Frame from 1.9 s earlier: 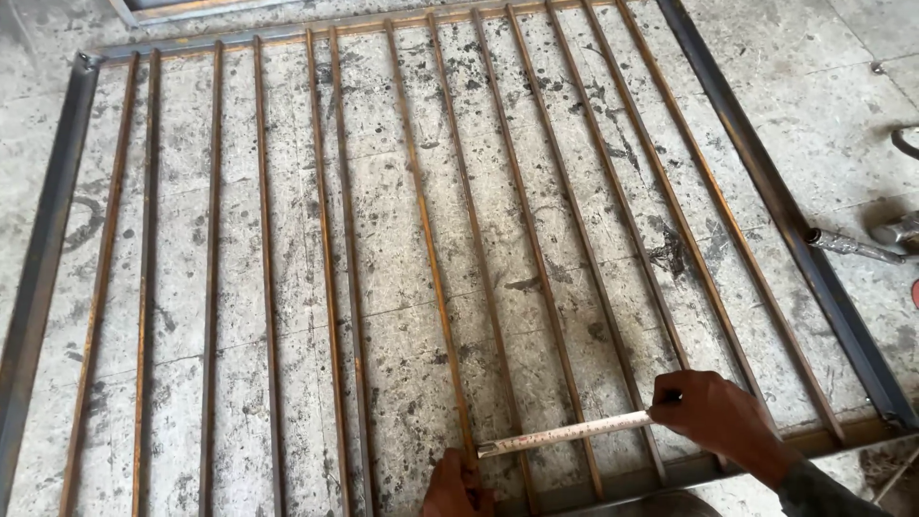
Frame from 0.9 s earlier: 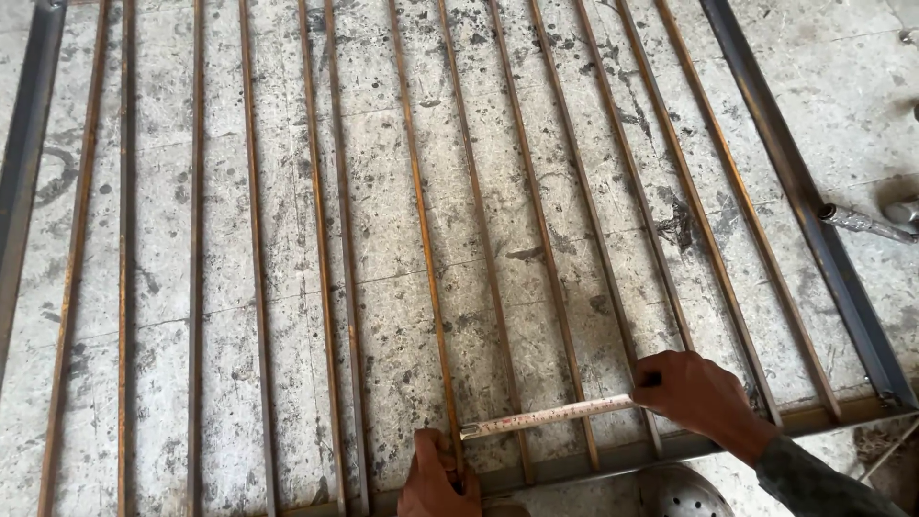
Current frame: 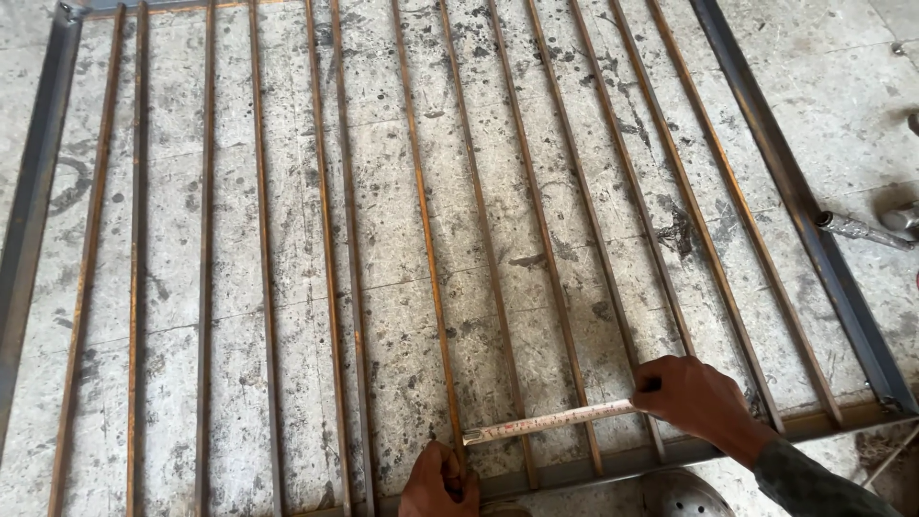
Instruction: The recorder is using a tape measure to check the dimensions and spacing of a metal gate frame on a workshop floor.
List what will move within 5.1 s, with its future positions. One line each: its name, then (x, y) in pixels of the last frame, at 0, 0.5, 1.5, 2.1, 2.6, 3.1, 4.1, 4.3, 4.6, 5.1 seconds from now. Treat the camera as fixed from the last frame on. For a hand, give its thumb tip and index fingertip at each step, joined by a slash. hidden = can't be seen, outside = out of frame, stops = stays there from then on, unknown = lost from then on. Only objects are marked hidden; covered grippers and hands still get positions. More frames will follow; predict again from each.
tape measure: (632, 405) (629, 407) (634, 408) (638, 412) (610, 440) (579, 470) (574, 419) (572, 414) (568, 412) (560, 410)
rusty square steel bar: (424, 205) (417, 208) (421, 208) (409, 231) (390, 232) stops

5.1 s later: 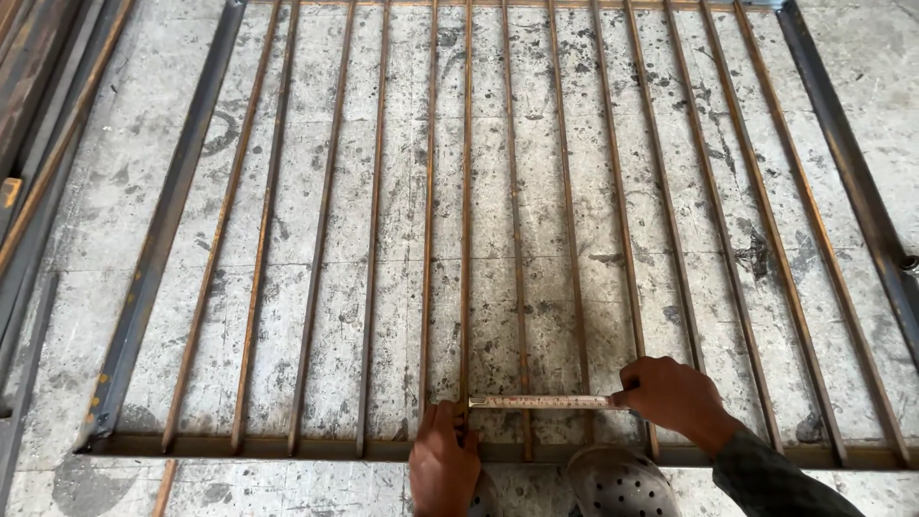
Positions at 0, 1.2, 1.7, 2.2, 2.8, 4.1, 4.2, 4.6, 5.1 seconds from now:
left hand: (475, 429)/(459, 414) (467, 429)/(455, 405) (464, 426)/(452, 404) (451, 420)/(450, 411) (456, 427)/(452, 416) stops

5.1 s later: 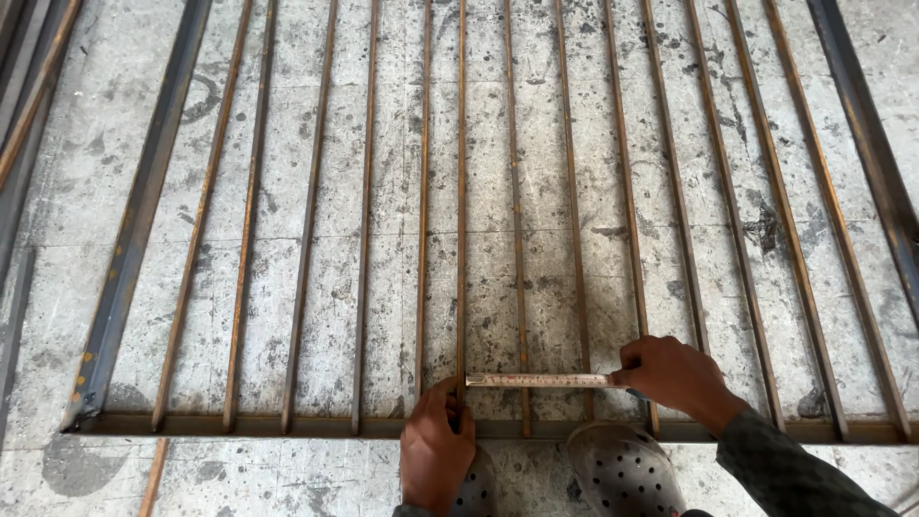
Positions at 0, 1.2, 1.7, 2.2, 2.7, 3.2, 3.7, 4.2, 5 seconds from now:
tape measure: (607, 381) (571, 373) stops
rusty square steel bar: (425, 171) (416, 182) (413, 182) stops
left hand: (462, 408)/(455, 384) (415, 418)/(414, 418) (418, 411)/(410, 419) (415, 409)/(407, 418) (412, 407)/(405, 415) (405, 408)/(403, 420) (408, 406)/(407, 417) (406, 406)/(405, 414) (414, 407)/(405, 410)
right hand: (611, 381)/(635, 389) (571, 372)/(585, 370) (566, 373)/(580, 370) stops

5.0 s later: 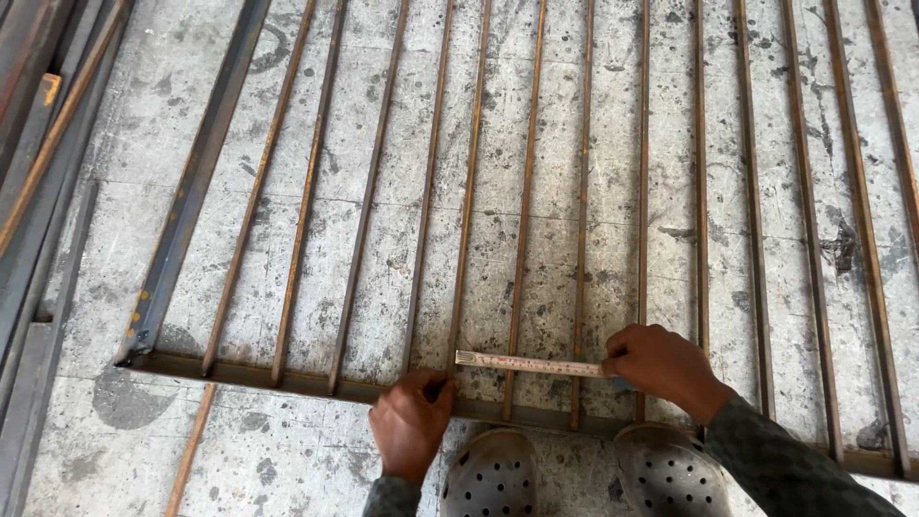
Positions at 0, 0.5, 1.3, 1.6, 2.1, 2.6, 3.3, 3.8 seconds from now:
tape measure: (602, 371) (599, 371) (597, 372) (595, 370) (594, 370) (598, 371) (606, 396) (601, 375)
rusty square steel bar: (472, 152) (472, 151) (471, 151) (471, 148) (469, 149) (470, 150) (457, 132) (457, 132)
left hand: (447, 379)/(437, 380) (443, 379)/(436, 380) (443, 378)/(435, 379) (441, 377)/(434, 380) (442, 375)/(434, 383) (440, 375)/(435, 383) (383, 373)/(383, 363) (390, 379)/(383, 382)
right hand: (603, 370)/(612, 367) (602, 372)/(610, 367) (600, 372)/(608, 365) (598, 371)/(607, 362) (598, 372)/(606, 364) (600, 373)/(609, 370) (609, 394)/(623, 404) (607, 374)/(623, 382)

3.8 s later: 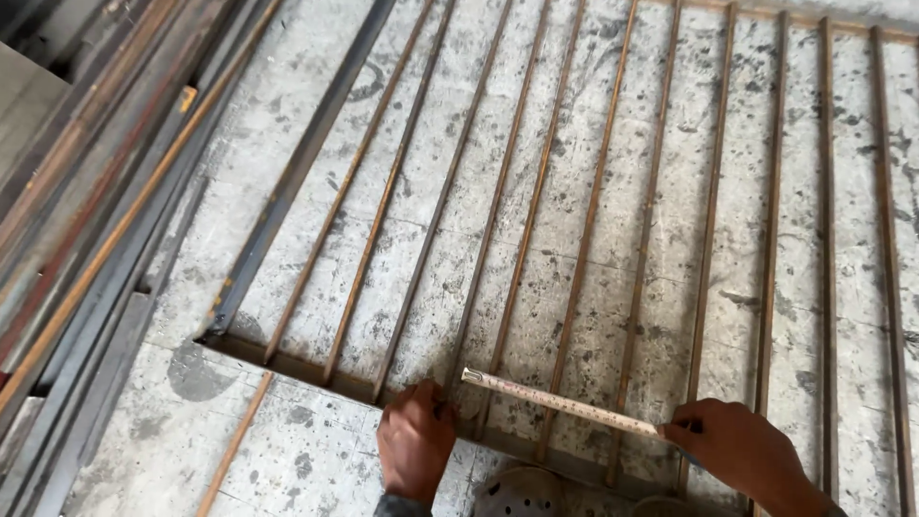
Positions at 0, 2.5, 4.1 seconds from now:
tape measure: (658, 429) (603, 398) (635, 397)
rusty square steel bar: (498, 187) (512, 153) (496, 171)
left hand: (445, 400)/(438, 402) (448, 371)/(439, 351) (437, 367)/(433, 367)
right hand: (666, 430)/(680, 441) (654, 404)/(655, 410) (639, 392)/(645, 399)

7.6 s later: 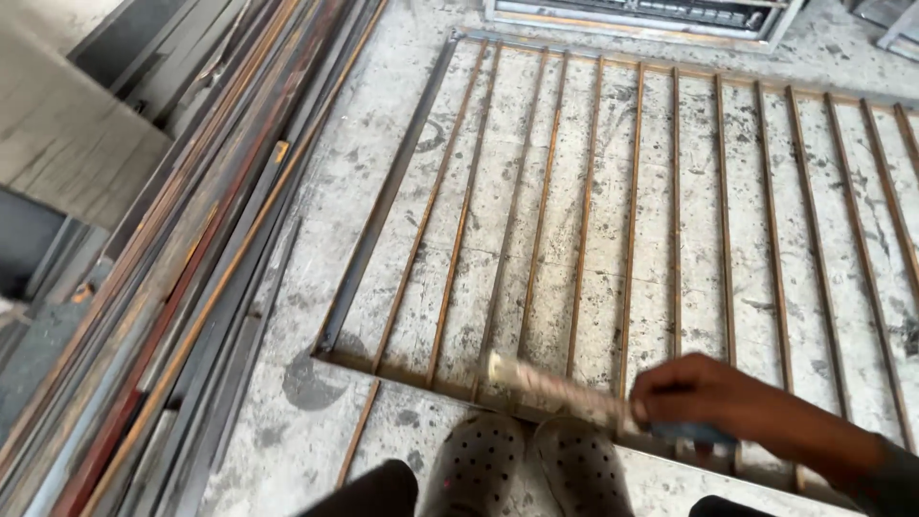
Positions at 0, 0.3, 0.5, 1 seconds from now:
tape measure: (632, 412) (646, 366) (638, 366) (632, 362)
rusty square steel bar: (544, 207) (544, 207) (544, 207) (554, 225)
right hand: (637, 409)/(640, 428) (646, 368)/(665, 372) (641, 367)/(665, 374) (632, 362)/(649, 369)

